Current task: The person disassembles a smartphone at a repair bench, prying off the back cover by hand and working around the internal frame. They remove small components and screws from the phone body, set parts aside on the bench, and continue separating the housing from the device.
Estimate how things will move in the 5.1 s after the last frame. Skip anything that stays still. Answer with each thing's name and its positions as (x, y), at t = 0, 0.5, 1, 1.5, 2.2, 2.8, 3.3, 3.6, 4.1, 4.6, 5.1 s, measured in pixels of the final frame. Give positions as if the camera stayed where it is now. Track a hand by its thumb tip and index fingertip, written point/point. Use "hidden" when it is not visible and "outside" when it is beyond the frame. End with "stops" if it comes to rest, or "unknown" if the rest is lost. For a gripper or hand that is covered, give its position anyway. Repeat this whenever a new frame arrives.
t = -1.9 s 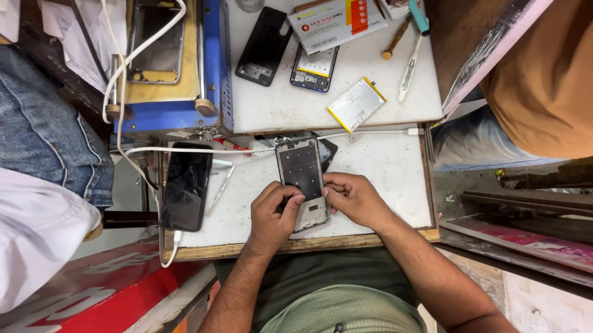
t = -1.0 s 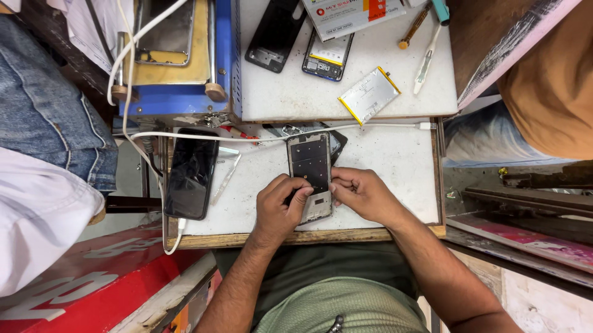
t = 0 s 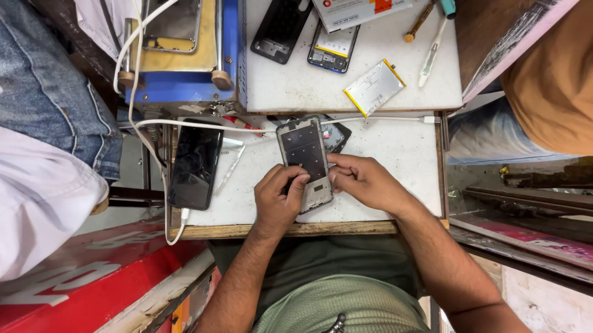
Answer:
grey and black smartphone mid-frame: (306, 165) (307, 158) (308, 160) (314, 161) (311, 145) (295, 146) (287, 145) (290, 149) stops
left hand: (307, 173)/(303, 171) (309, 166)/(305, 165) (310, 168)/(305, 166) (316, 166)/(311, 164) (311, 149)/(307, 150) (298, 153)/(293, 152) (290, 152)/(286, 152) (293, 156)/(288, 155) (292, 156)/(287, 156) (288, 156)/(288, 157) (296, 164)/(290, 162)
right hand: (331, 176)/(319, 158) (332, 179)/(321, 155) (334, 184)/(323, 164) (340, 176)/(326, 166) (346, 168)/(332, 142) (325, 166)/(319, 166) (354, 154)/(334, 147) (320, 173)/(312, 164) (322, 172)/(311, 158) (350, 156)/(332, 149) (329, 175)/(326, 180)

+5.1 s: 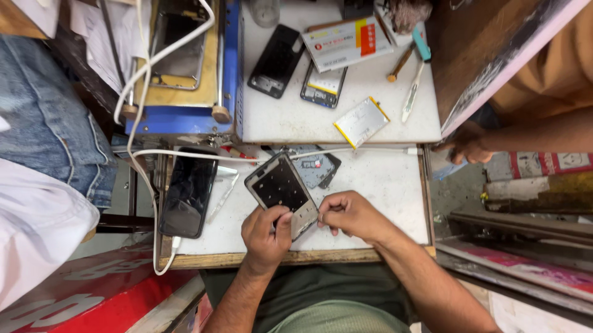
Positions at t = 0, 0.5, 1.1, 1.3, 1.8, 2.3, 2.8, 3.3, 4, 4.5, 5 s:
left hand: (290, 211)/(284, 209) (294, 214)/(285, 210) (294, 220)/(286, 217) (296, 219)/(288, 217) (294, 219)/(286, 217) (294, 223)/(285, 220) (300, 218)/(292, 216) (297, 212)/(288, 209) (300, 219)/(295, 216) (298, 222)/(293, 219) (291, 219)/(282, 216)
right hand: (323, 218)/(320, 222) (317, 216)/(316, 216) (317, 217)/(313, 218) (317, 221)/(315, 219) (313, 222)/(313, 222) (308, 218)/(309, 220) (310, 210)/(310, 204) (313, 212)/(309, 208) (310, 213)/(310, 210) (311, 216)/(311, 213) (312, 214)/(306, 206)

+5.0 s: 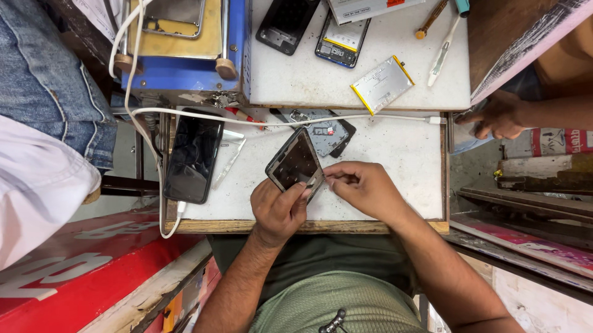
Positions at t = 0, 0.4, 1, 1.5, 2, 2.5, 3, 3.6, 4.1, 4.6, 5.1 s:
grey and black smartphone mid-frame: (297, 167) (300, 167) (283, 171) (283, 161) (301, 172) (301, 170) (295, 165) (303, 169) (294, 155) (298, 158) (302, 164)
left hand: (310, 187)/(301, 183) (316, 189)/(309, 187) (300, 188)/(292, 186) (293, 174)/(287, 173) (314, 192)/(309, 190) (314, 193)/(306, 189) (310, 182)/(300, 180) (318, 183)/(311, 180) (308, 175)/(299, 171) (312, 178)/(302, 174) (316, 187)/(311, 182)
right hand: (332, 182)/(325, 174) (320, 181)/(328, 180) (320, 189)/(325, 189) (336, 186)/(332, 171) (324, 186)/(322, 181) (321, 184)/(318, 176) (331, 181)/(320, 169) (329, 177)/(324, 171) (353, 155)/(348, 143) (324, 184)/(333, 170) (323, 177)/(324, 173)

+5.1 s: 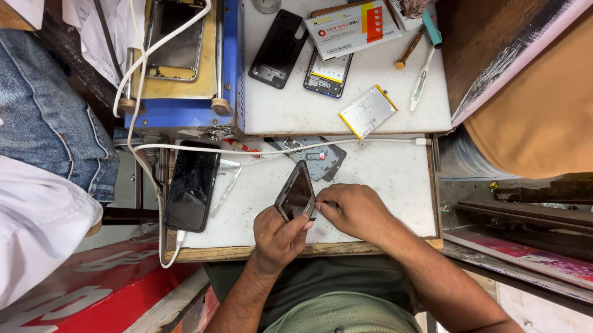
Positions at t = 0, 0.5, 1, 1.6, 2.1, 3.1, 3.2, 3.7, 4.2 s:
grey and black smartphone mid-frame: (297, 196) (289, 203) (266, 196) (300, 210) (293, 208) (292, 211) (293, 212) (289, 212) (287, 213)
left hand: (312, 219)/(307, 215) (307, 225)/(299, 222) (276, 212)/(270, 209) (254, 220)/(255, 217) (259, 183)/(258, 176) (292, 199)/(293, 187) (299, 201)/(299, 192) (265, 185)/(263, 180) (270, 188)/(268, 185)
right hand: (319, 208)/(320, 203) (313, 211)/(320, 212) (328, 221)/(338, 234) (330, 206)/(318, 207) (319, 226)/(310, 213) (319, 230)/(311, 221) (317, 228)/(312, 224) (314, 234)/(307, 222) (309, 234)/(304, 222)

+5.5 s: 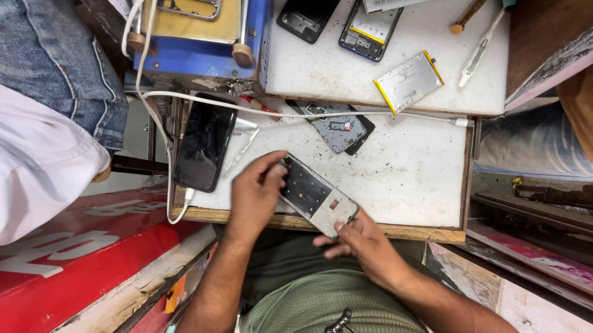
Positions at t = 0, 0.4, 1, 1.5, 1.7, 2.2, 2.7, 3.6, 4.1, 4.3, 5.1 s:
grey and black smartphone mid-frame: (313, 193) (311, 174) (308, 176) (307, 176) (306, 173) (308, 174) (310, 173) (305, 181) stops
left hand: (281, 169)/(284, 154) (268, 170)/(270, 160) (285, 176)/(293, 166) (286, 182)/(288, 168) (297, 176)/(296, 167) (335, 150)/(335, 143) (342, 153)/(341, 146) (332, 158)/(331, 156) (331, 158)/(330, 157) (334, 161)/(332, 158) (335, 159)/(333, 151)
right hand: (339, 223)/(332, 202) (342, 193)/(333, 172) (340, 195)/(332, 174) (329, 186)/(321, 170) (326, 184)/(321, 165) (324, 194)/(325, 165) (324, 194)/(325, 165) (321, 197)/(319, 178) (322, 200)/(319, 178) (321, 200)/(320, 179) (324, 199)/(324, 172)

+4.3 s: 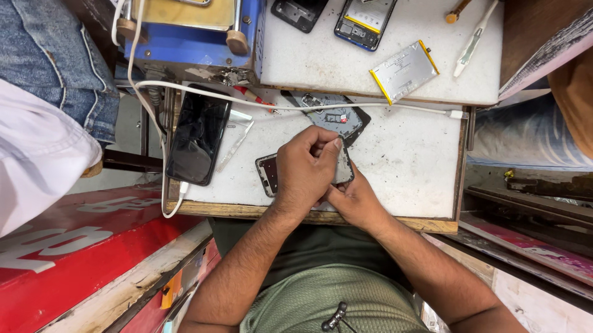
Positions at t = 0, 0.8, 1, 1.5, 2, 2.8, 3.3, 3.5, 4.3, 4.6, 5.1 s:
grey and black smartphone mid-frame: (304, 167) (307, 165) (307, 163) (305, 165) (307, 163) (307, 168) (303, 164) (303, 161) (299, 171) (309, 167) (321, 169)
left hand: (337, 143)/(335, 140) (338, 140)/(336, 131) (338, 140)/(338, 133) (338, 135)/(334, 127) (337, 134)/(336, 126) (349, 166)/(348, 161) (335, 146)/(332, 141) (333, 140)/(332, 137) (339, 186)/(340, 180) (294, 177)/(298, 173) (296, 186)/(289, 184)
right hand: (323, 185)/(321, 164) (326, 185)/(325, 158) (325, 182)/(325, 156) (324, 185)/(323, 162) (326, 182)/(324, 154) (327, 183)/(326, 164) (320, 183)/(318, 161) (320, 181)/(317, 160) (326, 191)/(321, 175) (337, 180)/(325, 158) (360, 184)/(362, 146)

